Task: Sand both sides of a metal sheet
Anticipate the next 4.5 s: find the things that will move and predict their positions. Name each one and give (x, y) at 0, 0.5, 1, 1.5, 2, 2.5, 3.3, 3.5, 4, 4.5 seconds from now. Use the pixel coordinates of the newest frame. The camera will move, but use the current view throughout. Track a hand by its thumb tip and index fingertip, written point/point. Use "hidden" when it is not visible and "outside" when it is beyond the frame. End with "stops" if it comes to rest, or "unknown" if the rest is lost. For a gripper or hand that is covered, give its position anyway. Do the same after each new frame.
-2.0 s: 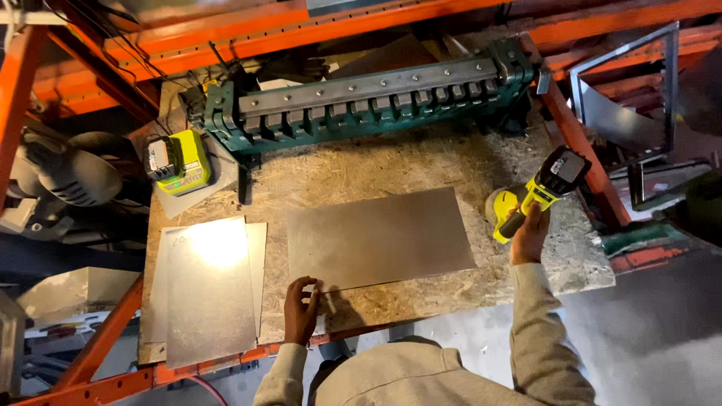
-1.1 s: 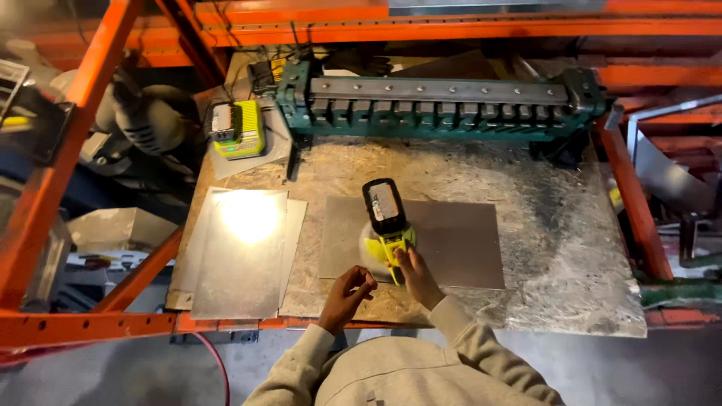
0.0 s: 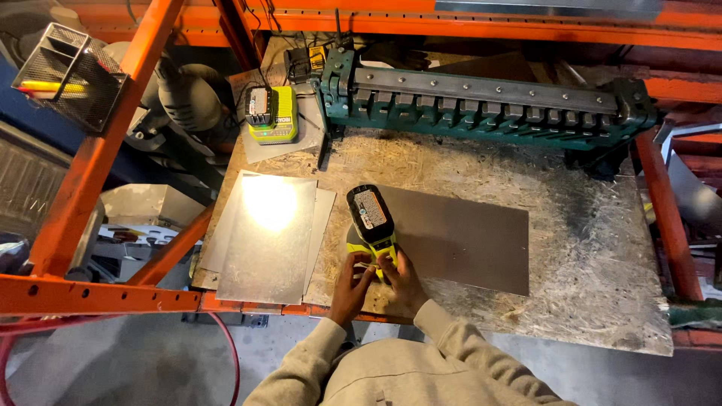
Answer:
yellow-green cordless sander: (371, 230) (380, 214) (387, 194) (399, 181) (392, 186) (422, 199) (412, 226) (412, 231) (432, 215) (441, 200)
left hand: (374, 265)/(371, 259) (364, 264)/(364, 260) (359, 261)/(365, 242) (369, 267)/(366, 244) (372, 271)/(369, 248) (370, 272)/(369, 254) (363, 273)/(369, 259) (368, 278)/(369, 258) stops
right hand: (375, 256)/(379, 237) (382, 235)/(388, 229) (385, 211)/(388, 204) (397, 190)/(402, 195) (393, 204)/(402, 194) (411, 216)/(417, 215) (403, 251)/(416, 232) (405, 258)/(421, 239) (429, 236)/(439, 227) (434, 217)/(445, 212)

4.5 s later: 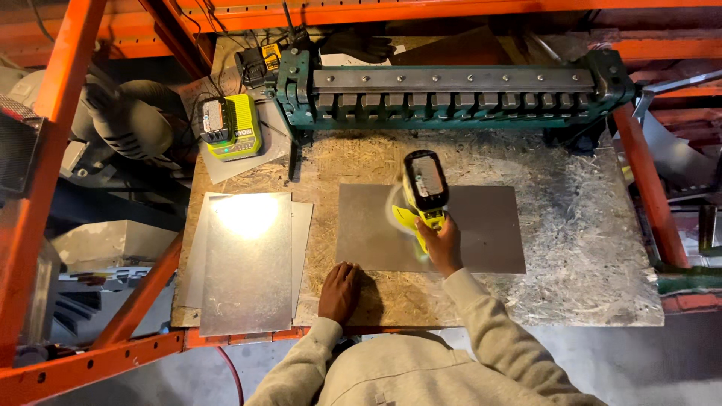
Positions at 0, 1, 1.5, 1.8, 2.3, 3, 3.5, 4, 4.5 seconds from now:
yellow-green cordless sander: (421, 198) (436, 239) (450, 214) (463, 193) (462, 221) (496, 231) (498, 195) (518, 214) (531, 248)
left hand: (359, 283)/(357, 265) (353, 280)/(356, 262) (350, 278)/(356, 262) (355, 283)/(355, 262) (354, 283)/(353, 264) (377, 257)/(371, 235) (373, 260)/(369, 236) (372, 263)/(365, 240) (369, 262)/(362, 240)
right hand: (416, 218)/(427, 211) (440, 265)/(451, 256) (447, 233)/(458, 226) (457, 210)/(467, 205) (461, 245)/(471, 240) (490, 253)/(502, 251) (496, 209)/(509, 215) (504, 234)/(514, 237) (515, 270)/(524, 273)

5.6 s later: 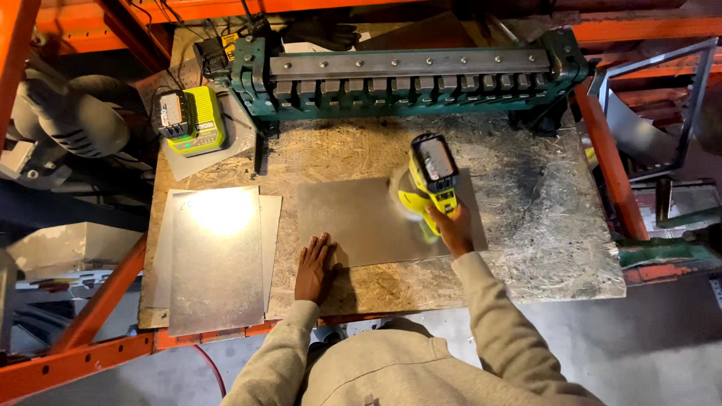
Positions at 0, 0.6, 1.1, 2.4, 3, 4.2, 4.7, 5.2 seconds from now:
yellow-green cordless sander: (428, 185) (438, 206) (414, 230) (356, 202) (367, 236) (325, 197) (317, 174) (352, 162)
left hand: (341, 265)/(336, 244) (338, 268)/(332, 245) (337, 268)/(327, 247) (319, 273)/(324, 260) (304, 278)/(313, 256) (313, 282)/(315, 260) (319, 266)/(325, 244) (316, 277)/(323, 256)
right hand: (424, 206)/(433, 203) (425, 235)/(433, 235) (405, 268)/(412, 265) (352, 234)/(362, 236) (359, 281)/(368, 278) (328, 219)/(339, 225) (321, 194)/(333, 196) (343, 189)/(352, 193)

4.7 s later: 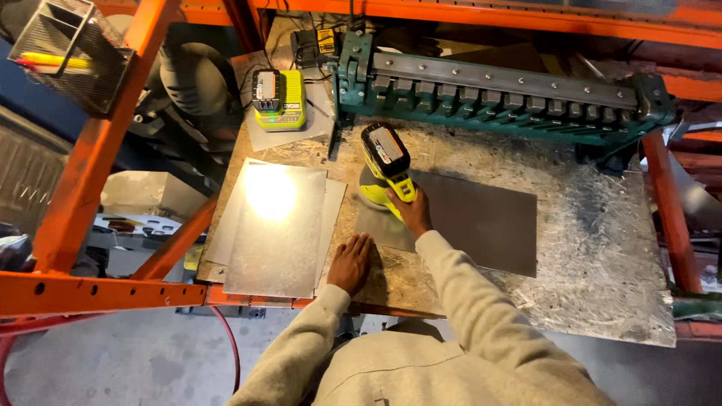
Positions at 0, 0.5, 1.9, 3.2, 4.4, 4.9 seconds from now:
yellow-green cordless sander: (385, 168) (419, 163) (431, 222) (467, 246) (435, 221) (471, 218)
dark rectangular metal sheet: (448, 218) (445, 222) (435, 236) (432, 240) stops
left hand: (363, 258)/(372, 238) (360, 267)/(369, 248) (359, 212)/(361, 200) (362, 228)/(361, 203) (363, 233)/(362, 209) (363, 234)/(362, 209)
right hand: (385, 188)/(395, 192) (405, 187)/(412, 193) (433, 253)/(441, 247) (441, 276)/(448, 281) (447, 242)/(456, 226) (481, 239)/(490, 231)

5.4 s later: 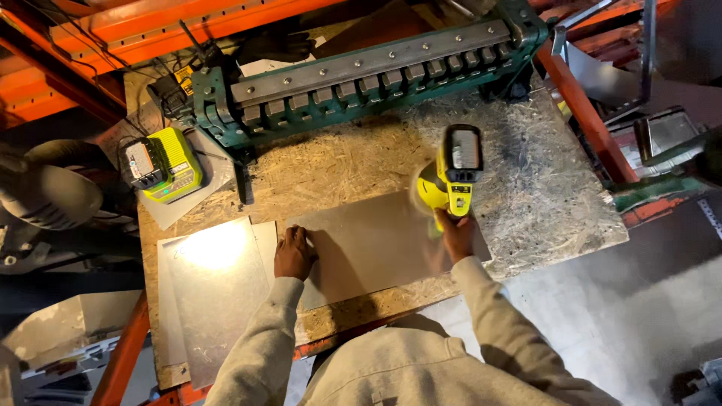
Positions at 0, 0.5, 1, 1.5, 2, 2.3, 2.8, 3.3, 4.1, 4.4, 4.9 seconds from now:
yellow-green cordless sander: (452, 174) (452, 203) (446, 230) (438, 227) (439, 203) (436, 204) (452, 192) (468, 189) (463, 203) (475, 200) (441, 236)
right hand: (435, 204)/(443, 203) (406, 232)/(410, 230) (386, 245)/(389, 242) (398, 276)/(402, 264) (451, 227)/(459, 215) (460, 202)/(463, 190) (472, 204)/(477, 190) (437, 230)/(443, 232) (466, 229)/(475, 231) (483, 226)/(493, 222) (390, 271)/(395, 261)

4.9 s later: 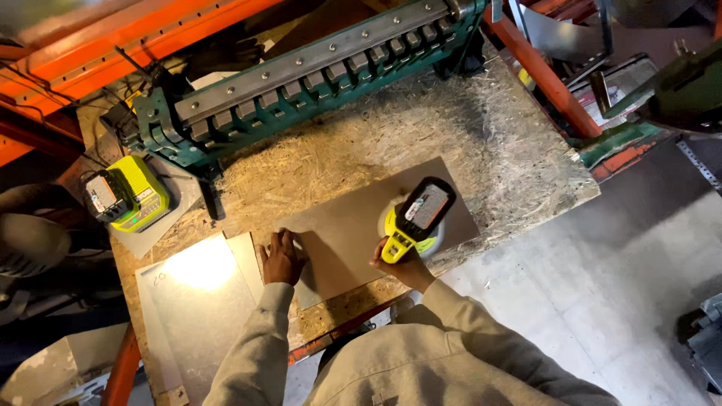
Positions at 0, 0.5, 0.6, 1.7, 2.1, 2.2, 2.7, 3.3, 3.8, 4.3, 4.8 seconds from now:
yellow-green cordless sander: (415, 220) (450, 204) (453, 197) (429, 198) (429, 198) (420, 200) (373, 211) (395, 171) (356, 189) (384, 211) (353, 236)
dark rectangular metal sheet: (373, 232) (373, 226) stops
left hand: (306, 261)/(288, 231) (311, 259)/(288, 230) (311, 259)/(287, 230) (307, 260)/(286, 234) (309, 259)/(288, 233) (309, 259)/(288, 233) (312, 257)/(290, 235) (312, 257)/(288, 232) (311, 256)/(286, 235) (295, 249)/(285, 230) (298, 255)/(287, 237)
right hand: (370, 263)/(374, 252) (439, 244)/(450, 233) (450, 231)/(458, 224) (438, 224)/(446, 215) (378, 229)/(382, 225) (359, 219)/(363, 214) (349, 258)/(348, 250) (363, 216)/(367, 211) (354, 242)/(357, 230) (371, 261)/(372, 250) (338, 292)/(340, 282)

